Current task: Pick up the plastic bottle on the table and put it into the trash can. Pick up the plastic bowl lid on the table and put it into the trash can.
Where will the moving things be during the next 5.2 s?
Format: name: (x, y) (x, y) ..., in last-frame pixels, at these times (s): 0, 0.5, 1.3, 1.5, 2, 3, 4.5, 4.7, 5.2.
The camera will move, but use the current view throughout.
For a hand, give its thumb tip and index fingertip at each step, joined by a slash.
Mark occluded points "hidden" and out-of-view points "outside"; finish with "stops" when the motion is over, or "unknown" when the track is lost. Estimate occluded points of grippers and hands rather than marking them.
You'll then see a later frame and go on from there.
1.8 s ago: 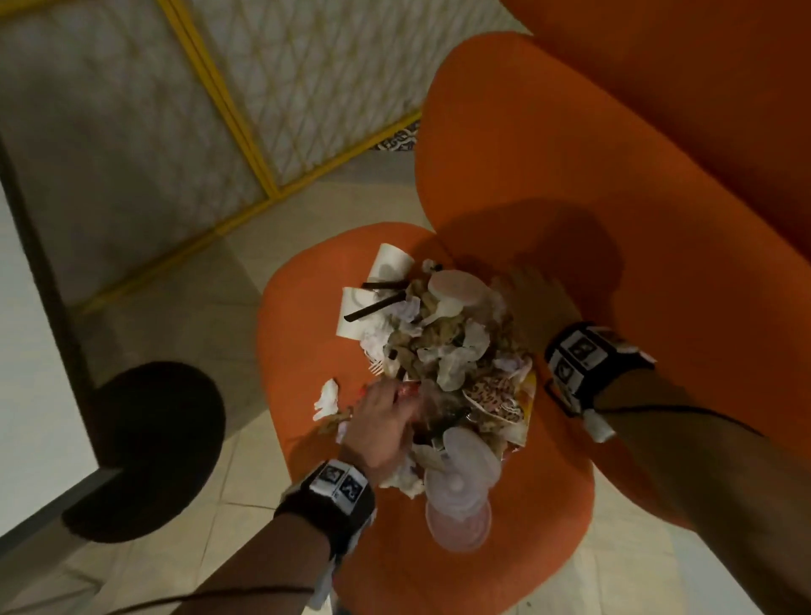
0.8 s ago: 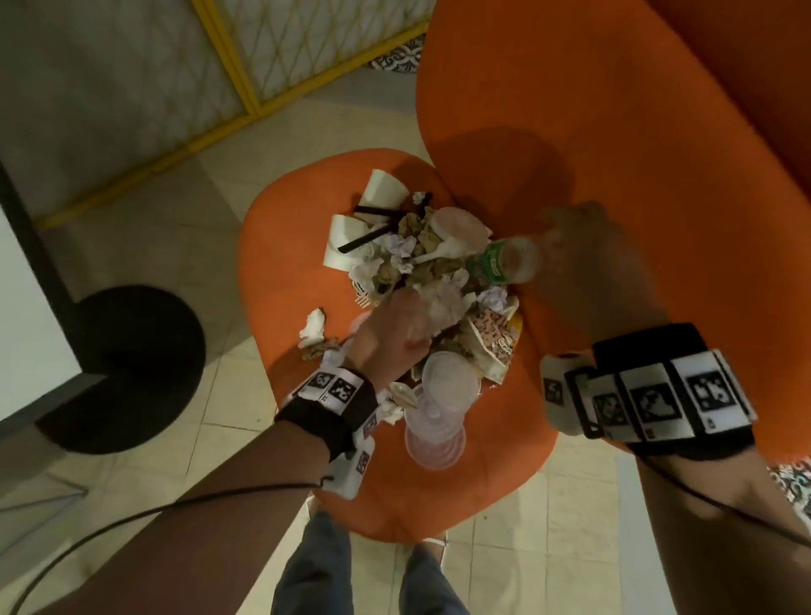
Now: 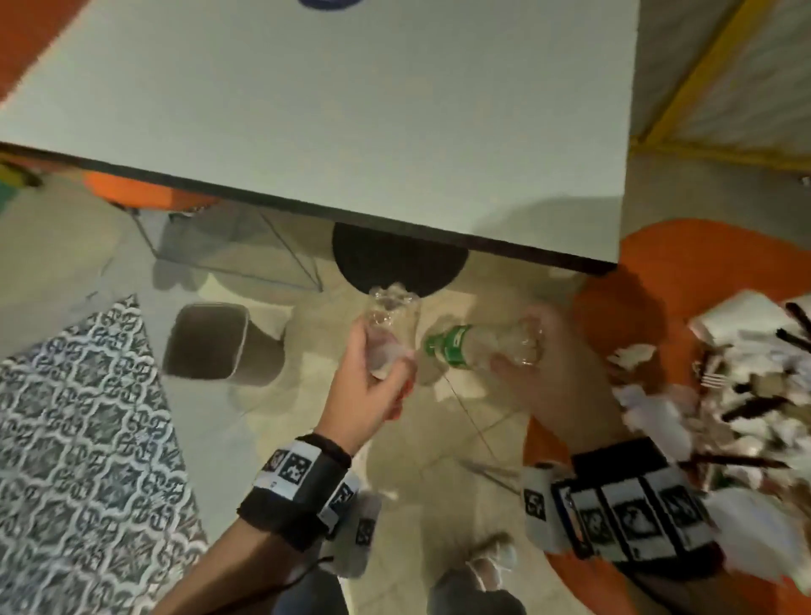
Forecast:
clear plastic bottle with red label: (390, 332) (178, 354) (222, 359) (222, 359) hidden hidden hidden hidden hidden
clear plastic bottle with green label: (485, 345) (242, 332) (210, 335) (210, 335) hidden hidden hidden hidden hidden
white translucent plastic lids: hidden hidden hidden hidden (642, 419) (642, 419) (640, 400) (652, 411) (652, 426)
clear round plastic lids: (682, 524) (682, 524) (682, 524) (682, 524) (682, 524) (682, 524) (655, 545) (653, 545) (686, 557)
left hand: (418, 354)/(397, 333) (142, 334)/(124, 328) (223, 322)/(226, 316) (305, 322)/(314, 318) (597, 401)/(608, 406) (744, 557)/(766, 509) (687, 410)/(665, 377) (716, 438)/(689, 407) (713, 455)/(681, 413)
right hand: (486, 355)/(512, 318) (179, 320)/(199, 298) (242, 318)/(260, 294) (343, 323)/(352, 303) (749, 453)/(737, 433) outside (669, 538)/(734, 542) (667, 541)/(727, 540) (711, 558)/(758, 549)

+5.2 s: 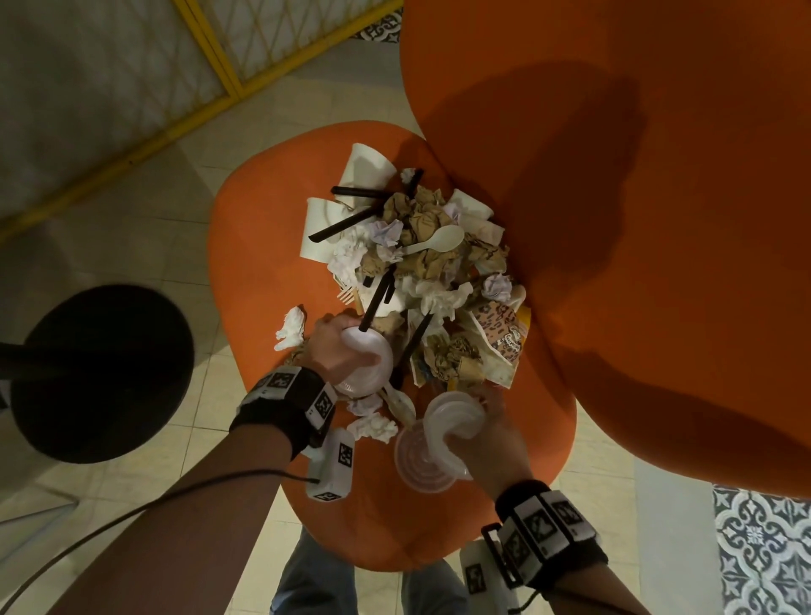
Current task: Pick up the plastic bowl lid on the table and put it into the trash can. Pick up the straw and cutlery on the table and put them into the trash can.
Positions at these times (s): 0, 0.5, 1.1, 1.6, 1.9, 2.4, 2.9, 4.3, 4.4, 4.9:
white translucent plastic lids: (362, 361) (355, 363) (338, 369) (327, 366) (299, 343) (311, 360) (214, 437) outside outside outside
clear round plastic lids: (455, 434) (422, 468) (434, 464) (430, 432) (435, 433) (437, 397) (388, 372) outside stops
left hand: (387, 361)/(363, 336) (368, 350)/(349, 330) (348, 355)/(311, 337) (337, 348)/(302, 330) (306, 324)/(266, 317) (318, 338)/(279, 327) (232, 397)/(204, 389) outside outside (103, 510)/(117, 506)
right hand: (449, 434)/(469, 390) (406, 473)/(431, 416) (417, 477)/(440, 428) (415, 446)/(429, 408) (419, 443)/(437, 406) (424, 414)/(436, 383) (320, 414)/(343, 366) outside outside (130, 496)/(122, 477)

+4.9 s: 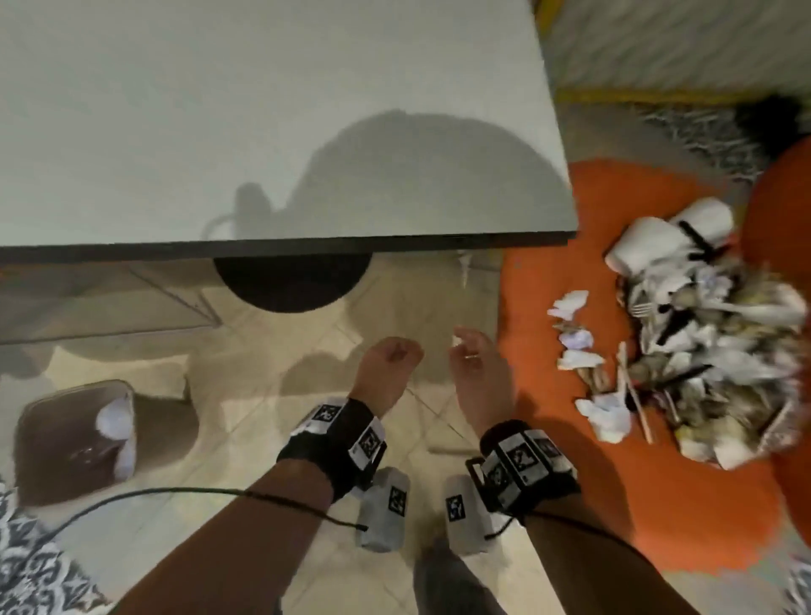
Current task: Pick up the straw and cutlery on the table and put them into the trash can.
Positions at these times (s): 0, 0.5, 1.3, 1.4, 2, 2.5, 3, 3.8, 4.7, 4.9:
bunch of black straws and white cutlery: (710, 260) (710, 260) (710, 260) (710, 260) (662, 336) (750, 225) (704, 254) (721, 246) (687, 308) (691, 298)
bunch of black straws, dark cutlery and wooden stick: (679, 381) (679, 381) (679, 381) (679, 381) (681, 387) (739, 368) outside outside outside (798, 262)
left hand: (420, 349)/(421, 353) (603, 350)/(601, 348) (644, 383)/(612, 369) (647, 381)/(616, 376) (691, 349)/(689, 353) (799, 220)/(808, 212) (737, 253)/(725, 245) (731, 251)/(718, 249) (706, 339)/(683, 323) (710, 328)/(693, 315)
right hand: (455, 353)/(451, 335) (678, 423)/(669, 418) (721, 400)/(708, 408) (731, 387)/(707, 395) (702, 366)/(696, 385) (751, 363)/(732, 369) outside/(801, 348) outside outside (787, 255)/(776, 270)

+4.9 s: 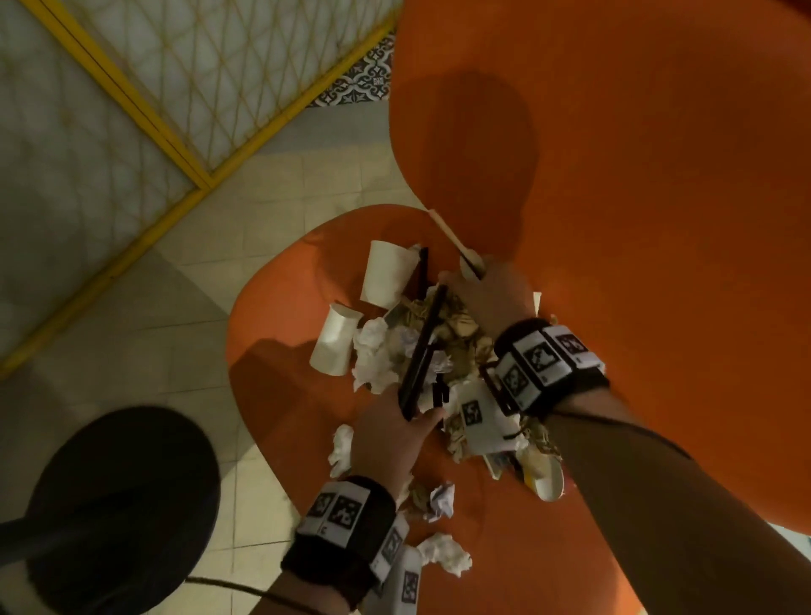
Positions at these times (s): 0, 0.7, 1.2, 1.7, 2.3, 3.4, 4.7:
bunch of black straws and white cutlery: (419, 359) (336, 357) (381, 361) (398, 363) (371, 384) (379, 381) (390, 451)
bunch of black straws, dark cutlery and wooden stick: (464, 256) (412, 263) (428, 262) (501, 297) (426, 387) (470, 370) (529, 427)
left hand: (443, 401)/(418, 405) (363, 383)/(350, 417) (404, 395)/(389, 394) (410, 395)/(399, 406) (391, 439)/(377, 445) (408, 408)/(389, 451) (426, 435)/(439, 489)
right hand: (444, 269)/(455, 278) (409, 282)/(430, 284) (412, 274)/(430, 284) (479, 290)/(486, 303) (417, 393)/(445, 392) (475, 412)/(488, 433) (533, 477)/(528, 467)

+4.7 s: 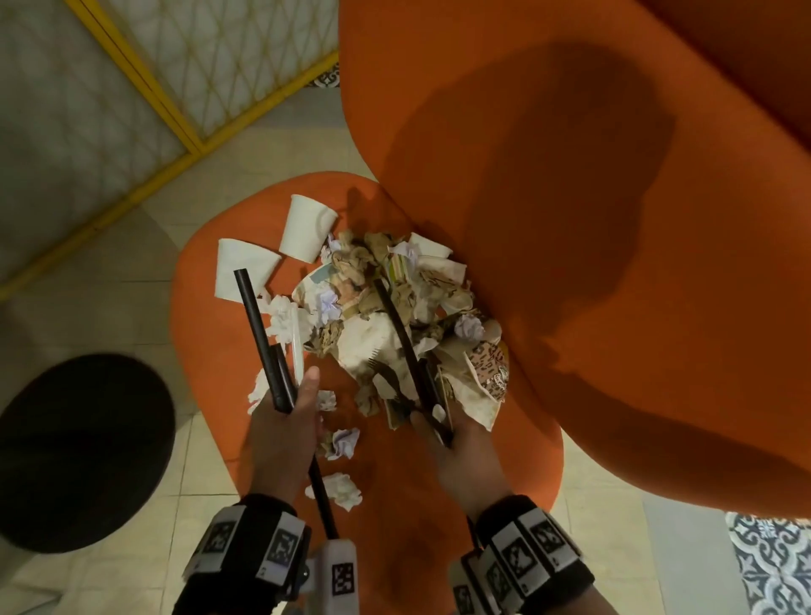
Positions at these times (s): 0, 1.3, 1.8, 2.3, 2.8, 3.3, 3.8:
bunch of black straws and white cutlery: (276, 374) (211, 438) (164, 589) outside outside outside outside
bunch of black straws, dark cutlery and wooden stick: (418, 374) (391, 320) (236, 487) outside outside outside outside
left hand: (314, 366)/(319, 414) (236, 430)/(251, 462) (170, 603)/outside outside outside outside outside
right hand: (415, 420)/(417, 413) (369, 348)/(385, 330) (184, 547)/(229, 502) outside outside outside outside

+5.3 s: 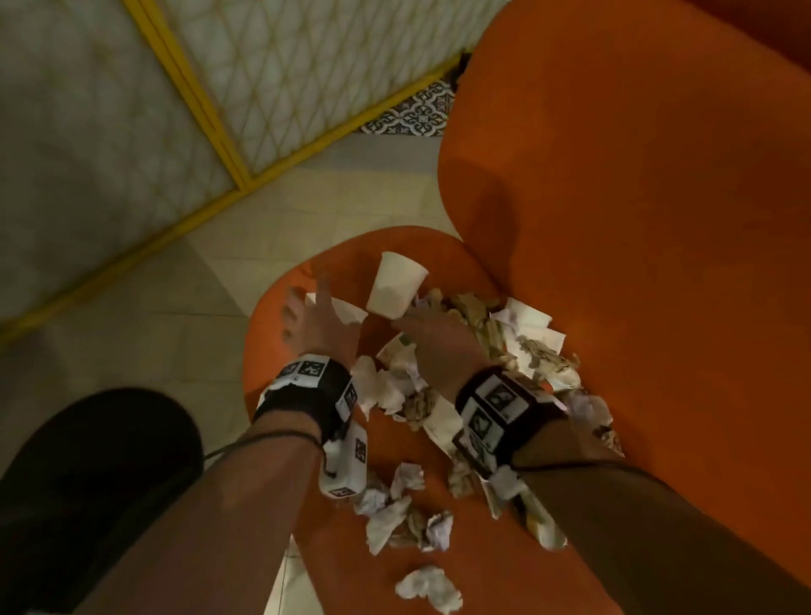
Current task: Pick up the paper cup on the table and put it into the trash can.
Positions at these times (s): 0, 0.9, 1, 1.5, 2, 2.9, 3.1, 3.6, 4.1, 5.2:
white paper cup: (336, 313) (336, 428) (311, 522) outside outside outside stops
white paper cup: (395, 284) (395, 284) (395, 284) (395, 284) (395, 284) (395, 284) (395, 284) (402, 282) (413, 295) outside
printed paper cup: (398, 351) (439, 384) (408, 455) outside outside outside stops
squashed white paper cup: (526, 318) (526, 318) (526, 318) (526, 318) (526, 318) (526, 318) (526, 318) (526, 318) (521, 339) outside
left hand: (356, 321)/(320, 274) (361, 429)/(322, 408) (321, 531)/(298, 501) outside outside outside (312, 594)/(323, 597) (399, 303)/(379, 273) (432, 314)/(408, 262) outside
right hand: (430, 343)/(396, 319) (437, 411)/(433, 382) (384, 490)/(367, 462) outside outside outside (363, 546)/(352, 520) (538, 322)/(535, 288) (519, 350)/(533, 333) outside/(283, 608)

